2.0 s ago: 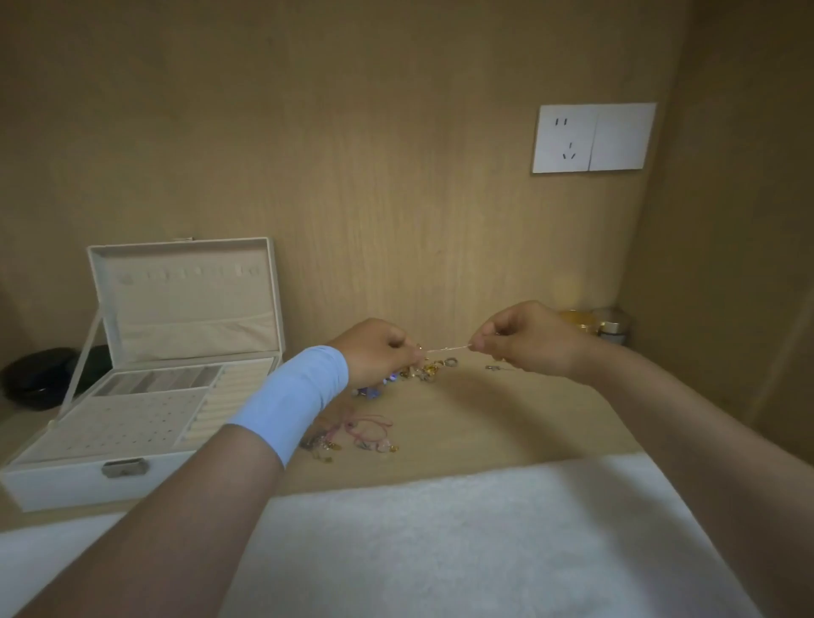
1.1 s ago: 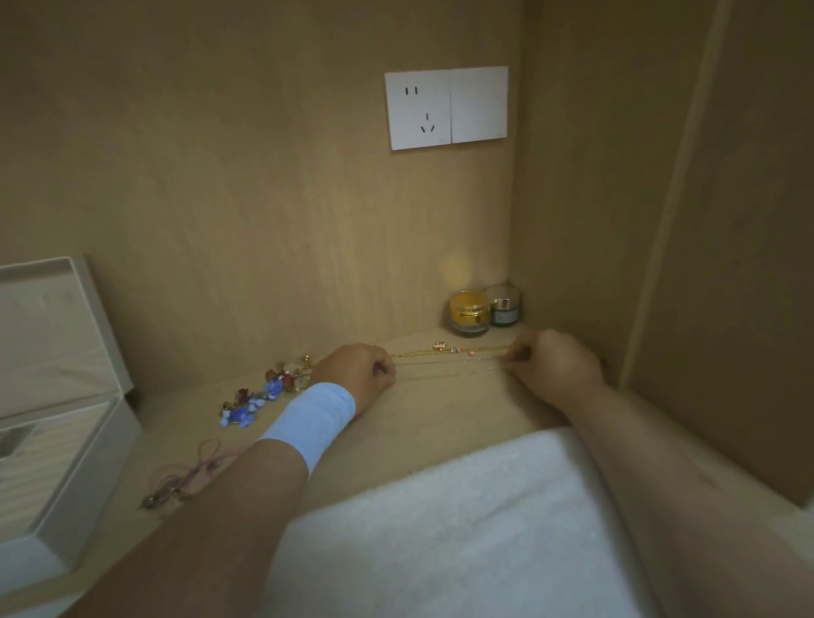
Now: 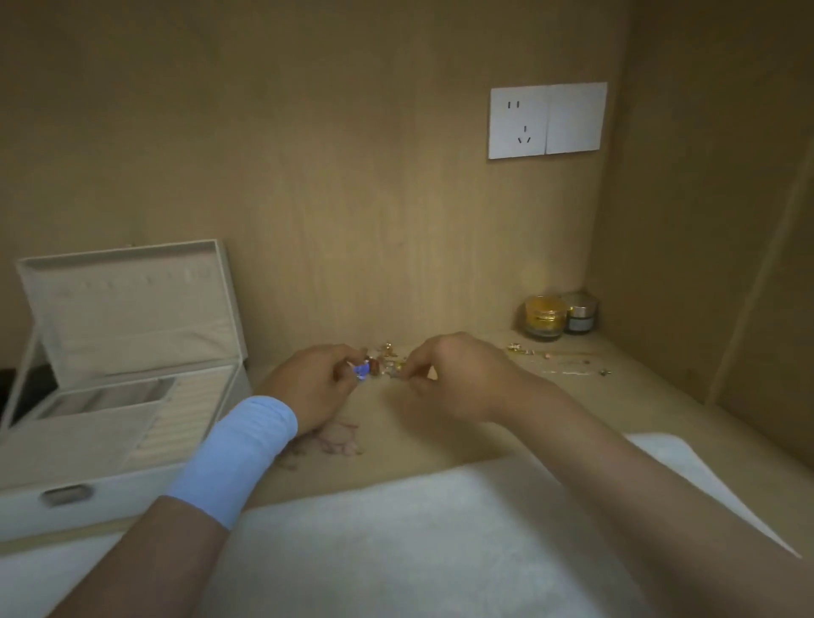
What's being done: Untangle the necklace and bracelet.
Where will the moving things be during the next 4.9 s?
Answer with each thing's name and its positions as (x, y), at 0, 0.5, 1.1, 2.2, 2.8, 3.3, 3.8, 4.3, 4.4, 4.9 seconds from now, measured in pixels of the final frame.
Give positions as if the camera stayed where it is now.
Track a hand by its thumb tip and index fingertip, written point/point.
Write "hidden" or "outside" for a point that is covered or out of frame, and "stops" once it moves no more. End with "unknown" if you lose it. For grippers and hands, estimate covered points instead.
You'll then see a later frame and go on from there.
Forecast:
thin silver chain bracelet with end charms: hidden hidden (335, 443) (342, 422) (342, 406) (351, 392) (344, 415) (346, 406) stops
tangle of pink cord and thin chains: (328, 440) (323, 435) (332, 440) (340, 429) stops
left hand: (349, 368)/(364, 362) (319, 421)/(325, 398) (313, 387)/(330, 381) (342, 407)/(341, 415) (340, 388)/(346, 409) (349, 397)/(351, 389) (344, 425)/(340, 415) (347, 403)/(344, 403) (347, 403)/(344, 403) (346, 390)/(346, 396)
right hand: (413, 377)/(401, 375) (353, 430)/(354, 433) (358, 425)/(343, 419) (357, 412)/(350, 408) (352, 408)/(345, 397) (357, 390)/(355, 391) (363, 412)/(358, 412) (361, 412)/(358, 415) (358, 415)/(357, 421) (354, 394)/(352, 403)

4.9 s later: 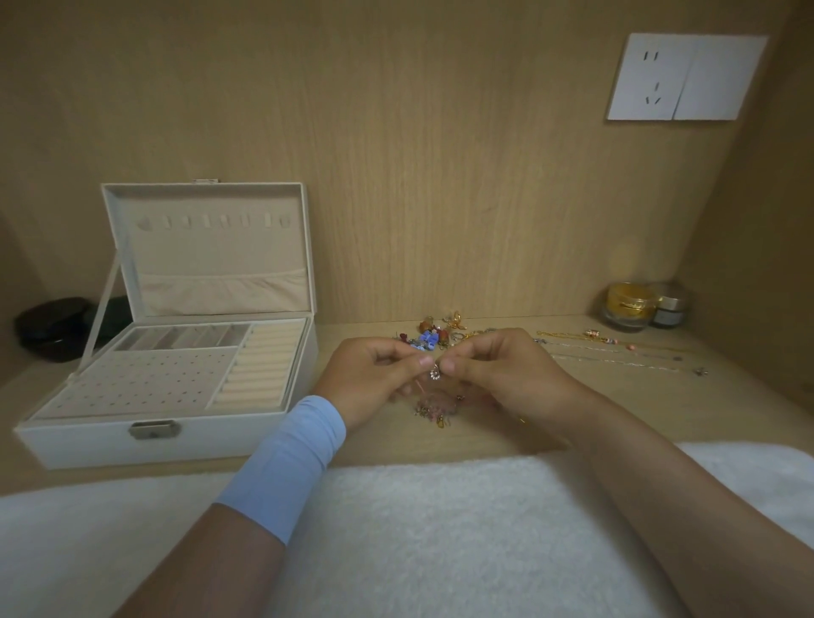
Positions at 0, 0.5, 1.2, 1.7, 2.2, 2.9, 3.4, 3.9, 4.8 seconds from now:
thin silver chain bracelet with end charms: (435, 372) (440, 359) (412, 331) (386, 358) (399, 405) (428, 400) (426, 374) (414, 347) (434, 385)
tangle of pink cord and thin chains: (440, 405) (443, 404) (439, 405) (440, 403) (455, 400) stops
left hand: (433, 358)/(432, 364) (419, 341)/(423, 361) (394, 292)/(403, 293) (354, 299)/(361, 303) (368, 379)/(365, 372) (417, 391)/(423, 385) (404, 373)/(407, 388) (389, 298)/(395, 288) (445, 352)/(445, 347)
right hand: (442, 363)/(437, 372) (451, 339)/(447, 357) (424, 361)/(424, 370) (444, 389)/(437, 396) (455, 378)/(449, 386) (455, 350)/(452, 359) (455, 373)/(434, 364) (427, 355)/(421, 364) (436, 352)/(433, 380)

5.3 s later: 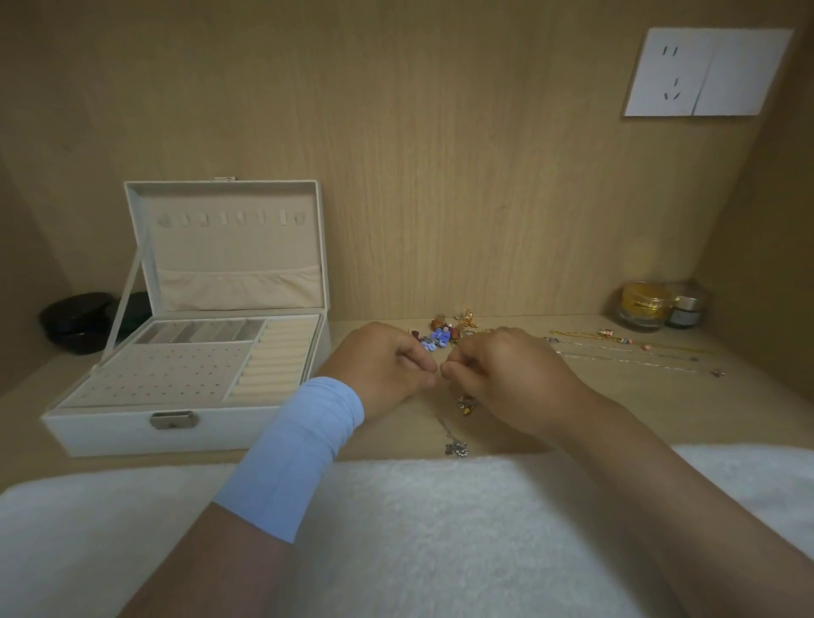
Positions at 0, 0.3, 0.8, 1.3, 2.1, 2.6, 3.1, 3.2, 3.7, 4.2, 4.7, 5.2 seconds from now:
thin silver chain bracelet with end charms: (439, 386) (441, 366) (437, 318) (540, 307) (612, 377) (614, 372) (640, 376) stops
tangle of pink cord and thin chains: (468, 405) (468, 405) (468, 405) (468, 405) (468, 405) (468, 405) (452, 395) (454, 398) (469, 389) (480, 392) (478, 383) (474, 390)
left hand: (435, 376)/(438, 374) (435, 348)/(433, 354) (383, 269)/(385, 274) (478, 282)/(485, 293) (544, 340)/(536, 350) (562, 355)/(550, 358) (477, 398)/(468, 389) (456, 402)/(457, 393) (459, 362)/(468, 359) (469, 346)/(472, 351) (429, 301)/(434, 305) (441, 320)/(445, 326)
right hand: (448, 362)/(458, 378) (453, 339)/(450, 368) (463, 348)/(482, 371) (629, 339)/(623, 353) (702, 368)/(691, 355) (694, 381)/(675, 380) (478, 383)/(476, 380) (484, 392)/(474, 389) (486, 361)/(478, 364) (476, 359)/(467, 369) (482, 353)/(473, 365) (474, 367)/(474, 374)

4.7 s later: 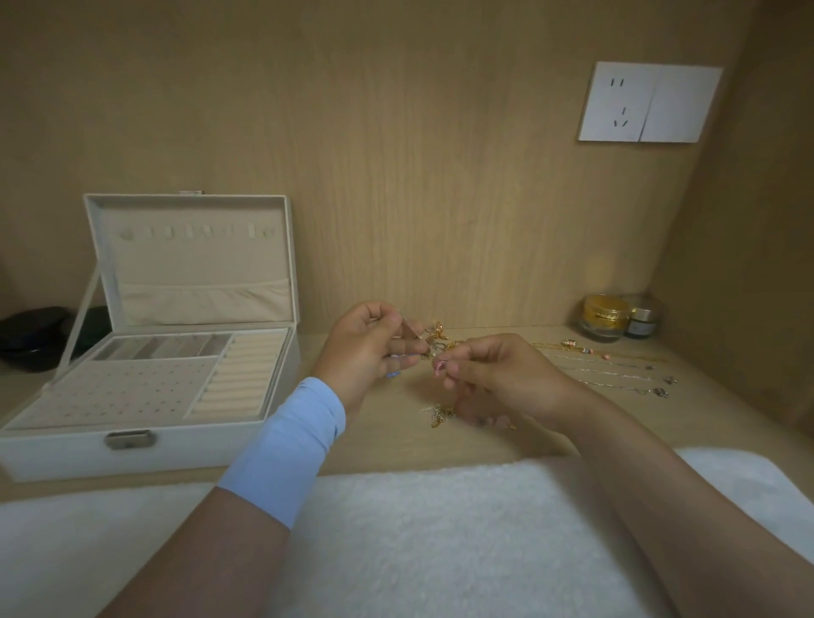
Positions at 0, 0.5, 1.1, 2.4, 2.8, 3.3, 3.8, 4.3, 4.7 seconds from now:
tangle of pink cord and thin chains: (450, 394) (447, 401) (440, 402) (447, 462) (452, 482) (438, 460) (434, 435) (423, 423) (399, 443)
left hand: (396, 315)/(400, 319) (408, 333)/(411, 340) (387, 315)/(393, 322) (357, 531)/(353, 529) (440, 500)/(427, 478) (399, 451)/(403, 456) (392, 406)/(389, 422) (362, 361)/(359, 374) (371, 351)/(371, 362)
right hand: (447, 365)/(439, 377) (440, 379)/(440, 386) (439, 372)/(437, 382) (441, 474)/(442, 492) (462, 493)/(446, 489) (419, 454)/(417, 454) (421, 418)/(417, 415) (431, 408)/(443, 429) (401, 417)/(386, 408)

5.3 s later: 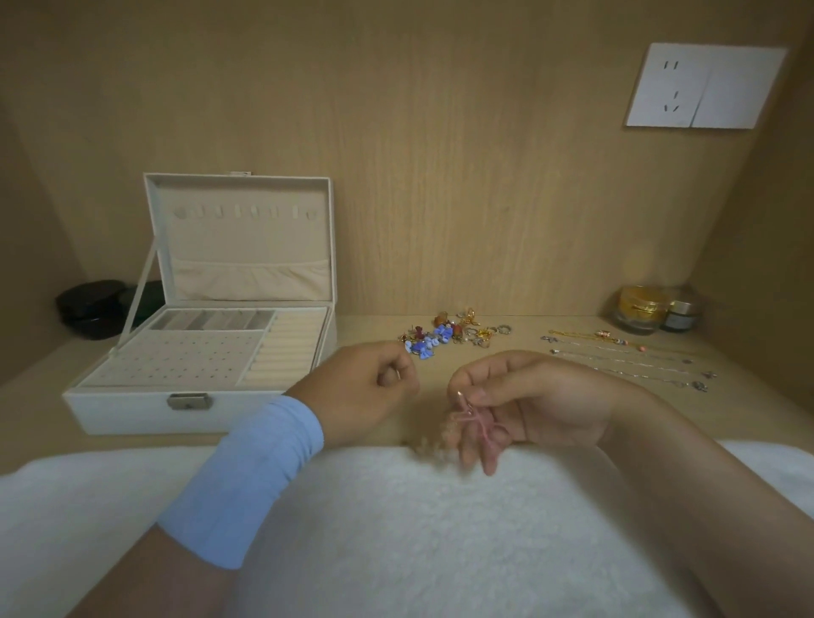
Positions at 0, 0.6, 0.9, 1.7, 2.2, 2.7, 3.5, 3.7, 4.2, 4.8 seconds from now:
tangle of pink cord and thin chains: (460, 427) (459, 472) (458, 492) (444, 450) (440, 452) stops
left hand: (415, 381)/(413, 390) (405, 444)/(404, 450) (446, 497)/(456, 474) (443, 401)/(456, 402) (441, 407)/(446, 418) (463, 405)/(456, 406) (456, 377)/(463, 381) (450, 392)/(454, 388) (448, 394)/(454, 396) (422, 390)/(443, 409)
right hand: (459, 408)/(458, 418) (466, 430)/(463, 426) (474, 507)/(452, 484) (463, 379)/(466, 389) (469, 386)/(466, 386) (464, 391)/(453, 383) (462, 378)/(459, 365) (471, 376)/(459, 365) (475, 378)/(455, 367) (478, 382)/(461, 385)

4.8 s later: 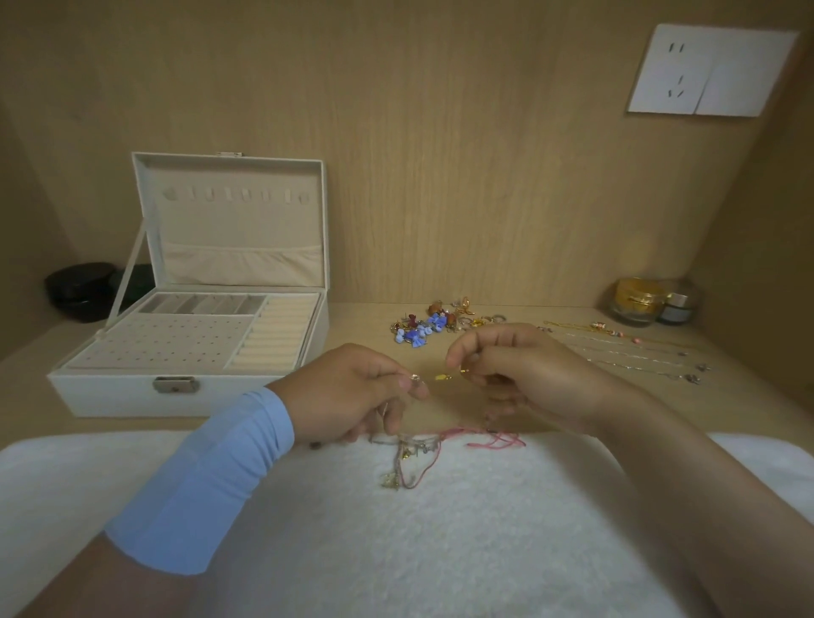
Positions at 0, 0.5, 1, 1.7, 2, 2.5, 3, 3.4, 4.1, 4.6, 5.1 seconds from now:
tangle of pink cord and thin chains: (422, 442) (423, 443) (419, 433) (420, 436) (419, 436) (446, 414) (471, 415) (457, 429) (427, 462) (428, 460) (435, 436)
left hand: (410, 377)/(430, 397) (377, 352)/(387, 382) (339, 285)/(331, 310) (320, 257)/(331, 283) (382, 274)/(416, 285) (329, 203)/(354, 207) (314, 247)/(330, 246) (383, 323)/(386, 347) (386, 425)/(367, 416) (369, 382)/(378, 376) (433, 412)/(436, 416)
right hand: (466, 370)/(449, 372) (465, 420)/(456, 408) (498, 327)/(486, 306) (458, 410)/(458, 408) (446, 384)/(431, 385) (420, 365)/(416, 375) (455, 380)/(444, 375) (455, 409)/(438, 407) (449, 448)/(420, 439) (444, 454)/(437, 451) (441, 400)/(438, 396)

